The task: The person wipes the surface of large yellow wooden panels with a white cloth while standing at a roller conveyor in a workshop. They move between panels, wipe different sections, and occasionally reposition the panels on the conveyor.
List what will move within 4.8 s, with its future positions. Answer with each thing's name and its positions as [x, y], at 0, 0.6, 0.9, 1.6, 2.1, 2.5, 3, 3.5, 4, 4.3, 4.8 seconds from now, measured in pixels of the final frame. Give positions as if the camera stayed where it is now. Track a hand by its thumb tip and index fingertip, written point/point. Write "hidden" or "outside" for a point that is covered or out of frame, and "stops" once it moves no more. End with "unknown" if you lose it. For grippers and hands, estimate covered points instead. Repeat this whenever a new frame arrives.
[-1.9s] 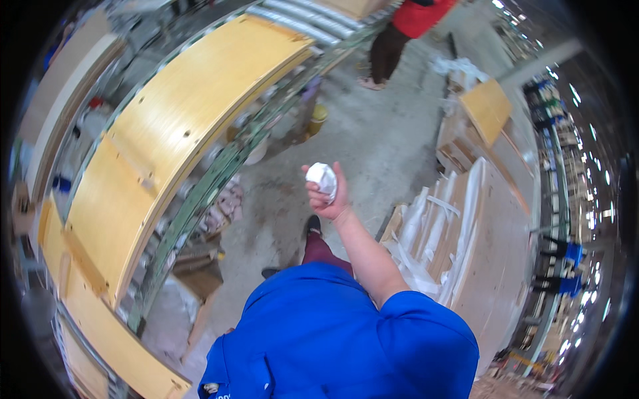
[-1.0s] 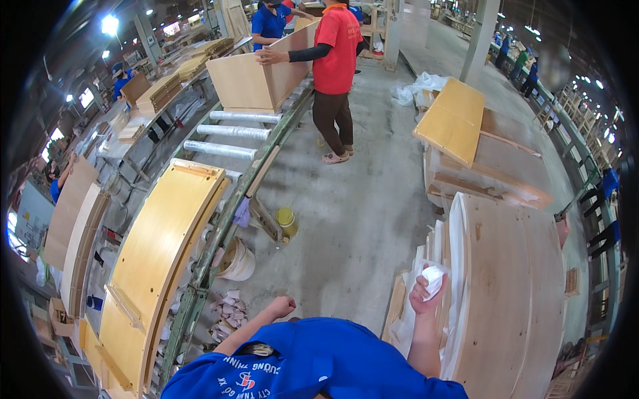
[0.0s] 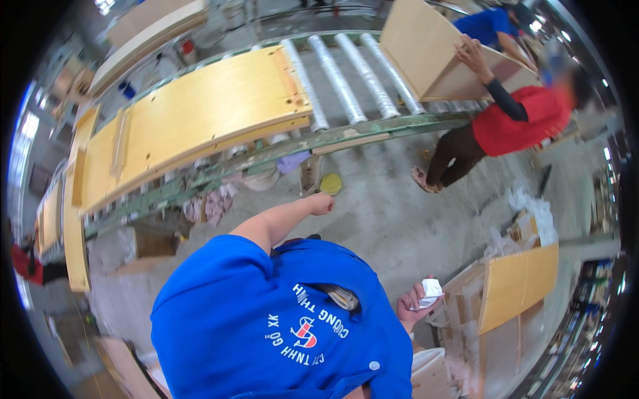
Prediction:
white folded cloth: [429, 293] [417, 277] [406, 288] [413, 296] [406, 292] [407, 294] [406, 297] [405, 296] [403, 295] [404, 295] [409, 296]
left hand: [325, 212]/[327, 212] [292, 299]/[290, 295] [285, 295]/[285, 292] [320, 284]/[321, 282] [313, 287]/[312, 284] [316, 287]/[316, 284] [316, 286]/[317, 284] [319, 287]/[319, 283] [322, 288]/[318, 282] [321, 287]/[318, 281] [313, 283]/[316, 279]
right hand: [443, 293]/[432, 274] [430, 264]/[406, 265] [420, 272]/[394, 277] [430, 284]/[406, 285] [424, 277]/[398, 281] [423, 280]/[398, 283] [423, 284]/[397, 287] unknown

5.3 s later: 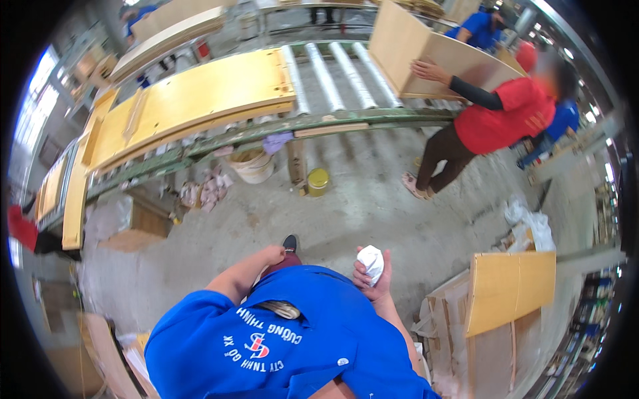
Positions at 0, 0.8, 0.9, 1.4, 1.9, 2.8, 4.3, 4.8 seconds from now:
white folded cloth: [370, 263] [365, 262] [365, 262] [365, 263] [369, 264] [372, 265] [371, 263] [360, 255]
left hand: [287, 257]/[287, 256] [292, 256]/[288, 253] [291, 256]/[288, 252] [289, 256]/[285, 254] [290, 257]/[286, 255] [290, 258]/[288, 255] [289, 258]/[288, 256] [278, 248]/[279, 246]
right hand: [389, 250]/[359, 248] [384, 249]/[353, 245] [382, 249]/[352, 244] [383, 250]/[353, 246] [382, 252]/[358, 247] [381, 252]/[359, 248] [384, 250]/[358, 248] [372, 241]/[344, 241]

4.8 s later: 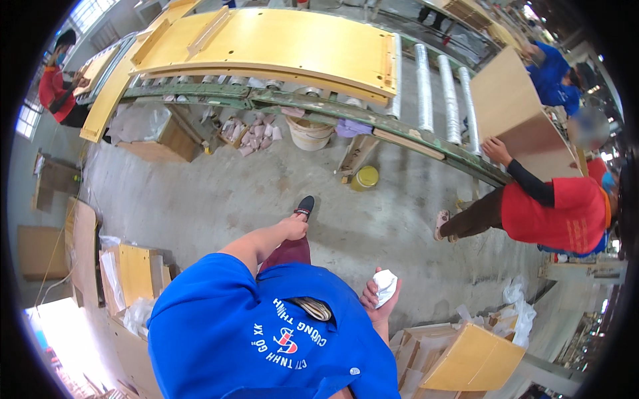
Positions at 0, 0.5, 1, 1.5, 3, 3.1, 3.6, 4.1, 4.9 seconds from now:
white folded cloth: [384, 286] [368, 228] [369, 197] [364, 206] [350, 349] [341, 355] outside stops
left hand: [305, 234]/[305, 231] [311, 168]/[313, 164] unknown
right hand: [401, 278]/[378, 267] [385, 224]/[358, 214] [386, 206]/[363, 190] [379, 217]/[356, 201] [358, 347]/[358, 336] [346, 355]/[350, 346] outside outside [369, 302]/[365, 304]

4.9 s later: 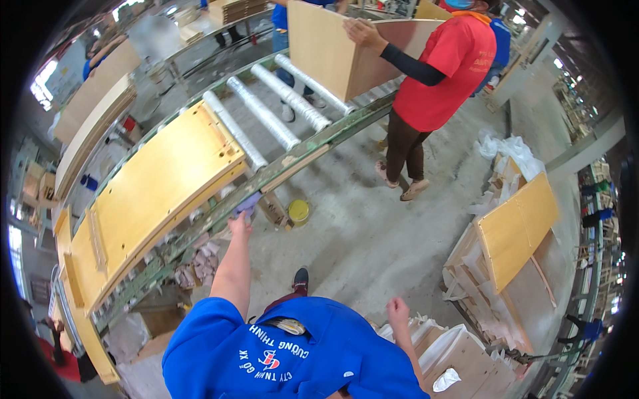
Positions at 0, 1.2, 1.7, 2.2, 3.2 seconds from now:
purple rag: [248, 204] [484, 187] [525, 193] [532, 133] [518, 135]
left hand: [245, 207]/[233, 212] [491, 166]/[488, 171] [517, 136]/[514, 138] [468, 99]/[465, 98] [512, 90]/[510, 90]
right hand: [391, 300]/[391, 304] [494, 182]/[491, 181] [529, 202]/[525, 201] [532, 135]/[533, 134] [517, 131]/[517, 136]

